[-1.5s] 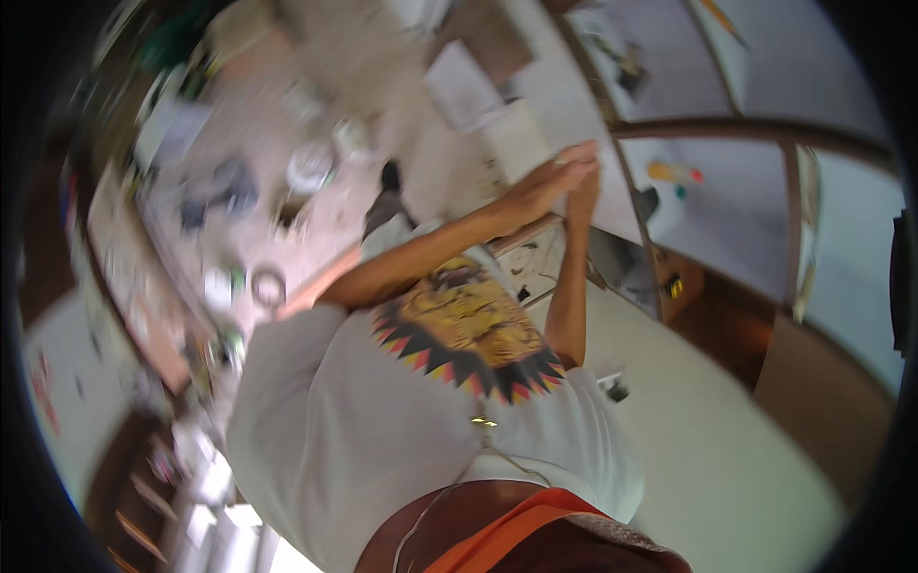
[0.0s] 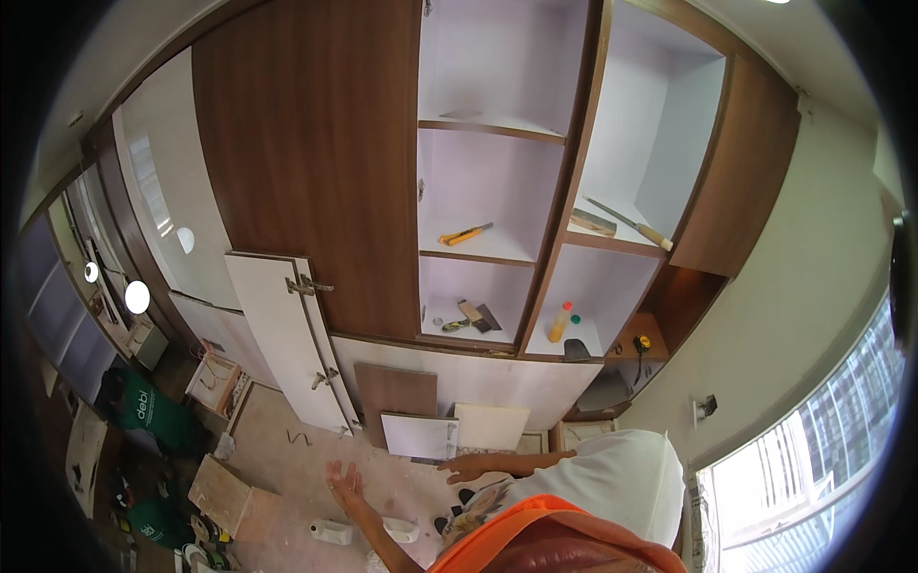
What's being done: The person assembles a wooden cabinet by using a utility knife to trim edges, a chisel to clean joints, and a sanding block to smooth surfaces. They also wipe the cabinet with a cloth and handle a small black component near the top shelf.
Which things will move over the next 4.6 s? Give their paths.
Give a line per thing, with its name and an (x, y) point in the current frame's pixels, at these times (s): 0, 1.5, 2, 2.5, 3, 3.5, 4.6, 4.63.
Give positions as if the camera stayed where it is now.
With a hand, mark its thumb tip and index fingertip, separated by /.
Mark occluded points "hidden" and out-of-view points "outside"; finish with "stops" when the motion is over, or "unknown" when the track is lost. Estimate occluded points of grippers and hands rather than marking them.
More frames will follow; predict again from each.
white cloth rag: (384, 563) (384, 563) (384, 563) (387, 562) (384, 546) (413, 525) (425, 501) (424, 502)
left hand: (334, 473)/(330, 461) (442, 532)/(427, 536) outside outside (387, 553)/(379, 557) (406, 527)/(411, 528) (411, 550)/(420, 554) (411, 552)/(420, 556)
right hand: (446, 484)/(437, 469) (467, 489)/(464, 486) (421, 513)/(421, 509) (394, 552)/(393, 541) (396, 538)/(395, 540) (413, 524)/(411, 519) (427, 499)/(431, 497) (426, 500)/(430, 498)

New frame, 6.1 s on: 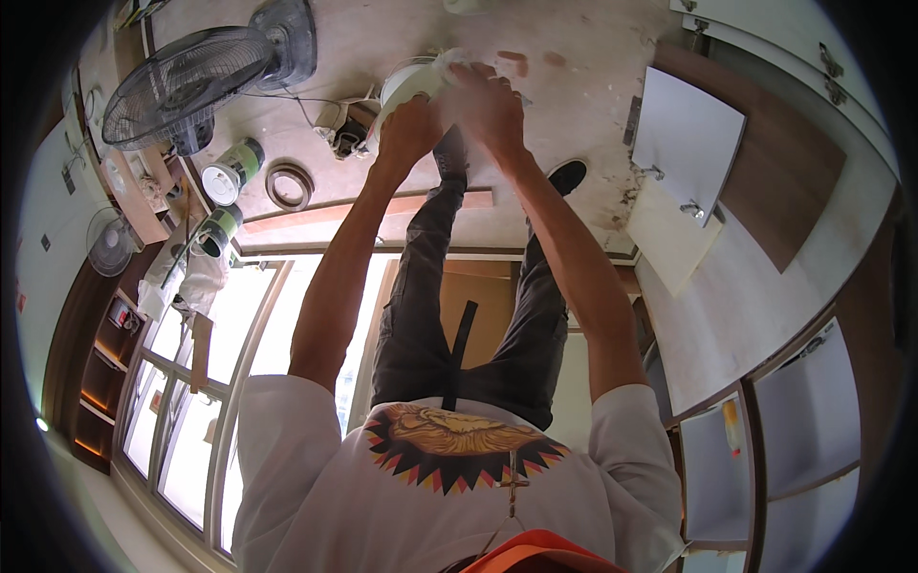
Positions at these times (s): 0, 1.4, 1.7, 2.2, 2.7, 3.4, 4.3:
white cloth rag: (466, 83) (516, 80) (516, 79) (501, 75) (472, 127) (546, 182) (583, 277)
white plastic jug: (409, 97) (462, 88) (464, 85) (452, 88) (423, 167) (510, 90) (498, 67)
left hand: (439, 102)/(425, 110) (510, 45)/(483, 60) (512, 43)/(484, 60) (474, 86)/(454, 90) (429, 185)/(416, 179) (500, 107)/(497, 114) (483, 94)/(484, 85)
right hand: (458, 92)/(454, 69) (504, 47)/(504, 34) (503, 46)/(503, 33) (497, 84)/(498, 62) (459, 162)/(456, 133) (575, 163)/(566, 147) (614, 280)/(599, 258)

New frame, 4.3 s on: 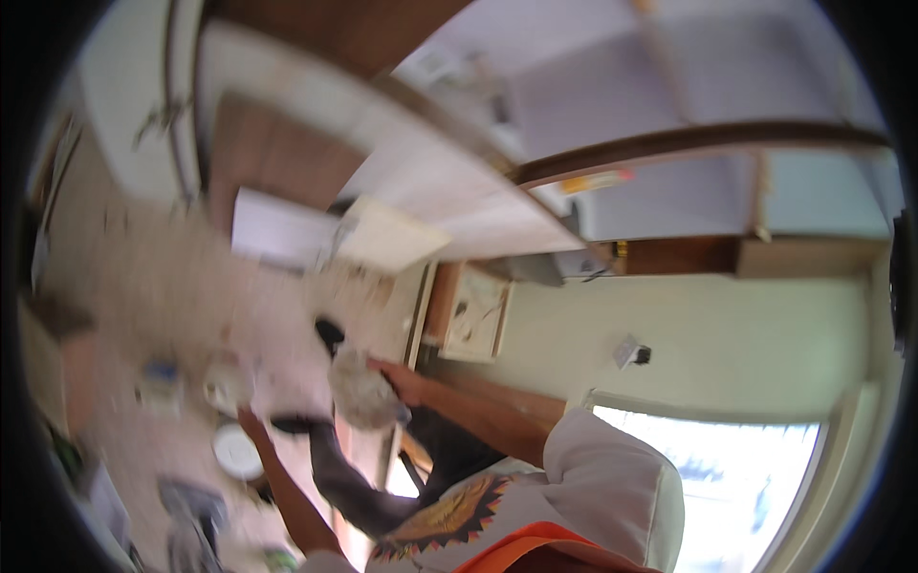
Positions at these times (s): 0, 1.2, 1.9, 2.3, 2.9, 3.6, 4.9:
white cloth rag: (363, 390) hidden (866, 150) (864, 152) hidden hidden hidden
left hand: (245, 402)/(241, 396) (543, 30)/(543, 16) unknown

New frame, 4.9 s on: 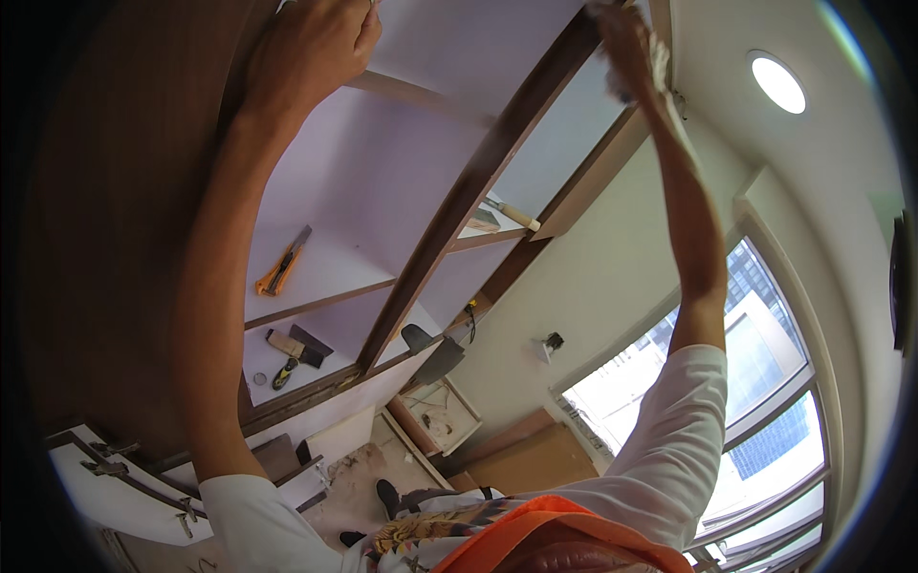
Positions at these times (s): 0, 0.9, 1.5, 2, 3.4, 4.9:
white cloth rag: (625, 69) (575, 78) (605, 70) (616, 56) (443, 372) (584, 57)
left hand: (338, 4)/(331, 6) outside (351, 7)/(345, 4) (351, 10)/(345, 7) (566, 20)/outside (511, 77)/(511, 55)
right hand: (575, 9)/outside (578, 9)/outside outside outside (448, 346)/(445, 338) (623, 16)/(619, 10)

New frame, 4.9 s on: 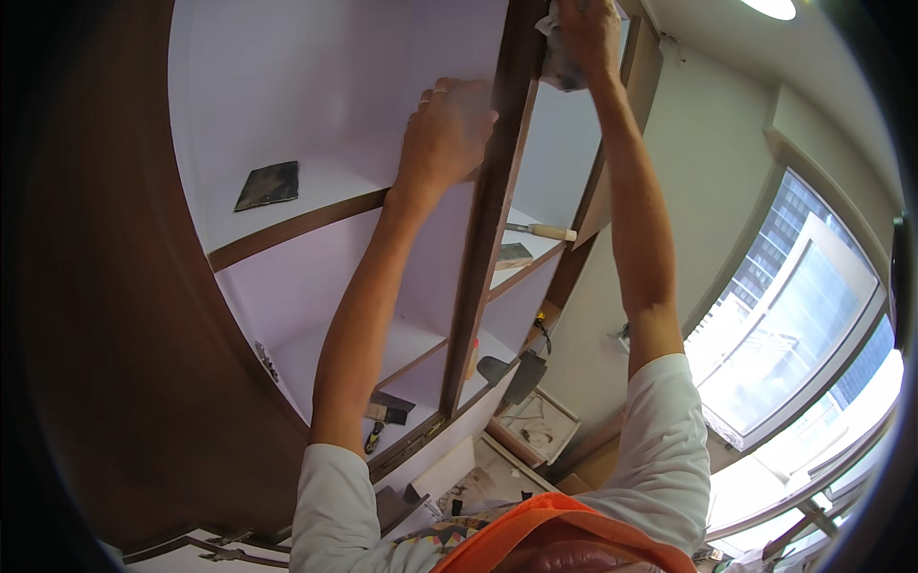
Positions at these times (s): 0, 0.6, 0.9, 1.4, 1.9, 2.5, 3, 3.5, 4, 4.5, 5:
white cloth rag: (559, 54) (540, 103) (556, 78) (552, 109) (530, 37) (581, 83) (614, 19) (592, 0) (592, 1) (591, 2) (565, 71)
right hand: outside (543, 38)/(548, 26) (560, 14)/(560, 6) (549, 40)/(553, 29) (534, 35)/(528, 29) (541, 14)/(533, 9) outside outside outside outside outside

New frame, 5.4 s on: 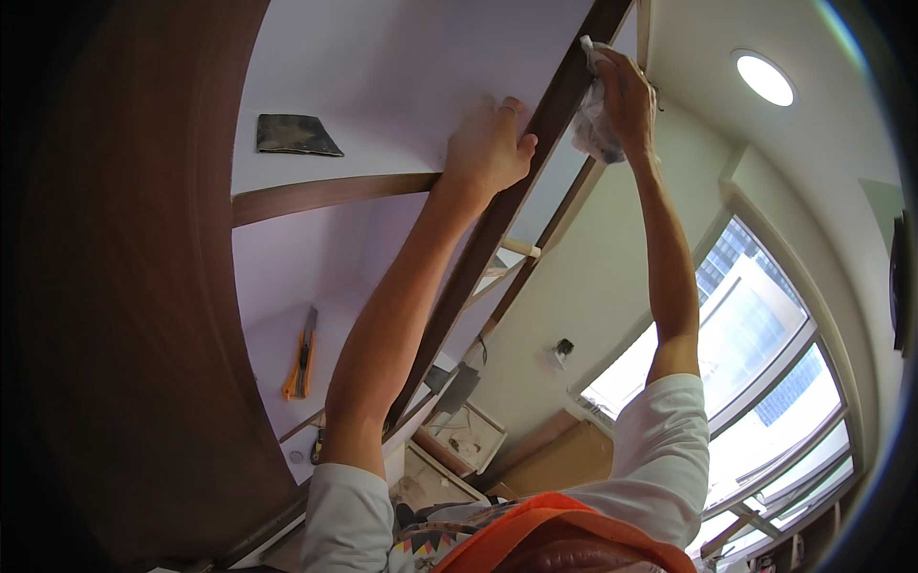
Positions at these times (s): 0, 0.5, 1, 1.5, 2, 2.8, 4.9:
white cloth rag: (595, 122) (562, 224) (543, 382) (552, 391) (545, 392) (468, 413) (458, 350)
left hand: (530, 137)/(516, 109) (521, 128)/(508, 104) (590, 58)/(597, 31) (578, 46)/(579, 26) (585, 57)/(589, 35) (544, 136)/(541, 107) (531, 139)/(545, 109)
right hand: (610, 53)/(606, 42) (579, 185)/(574, 173) (540, 356)/(535, 350) (544, 365)/(540, 360) (537, 368)/(531, 363) (488, 381)/(481, 372) (430, 440)/(418, 427)

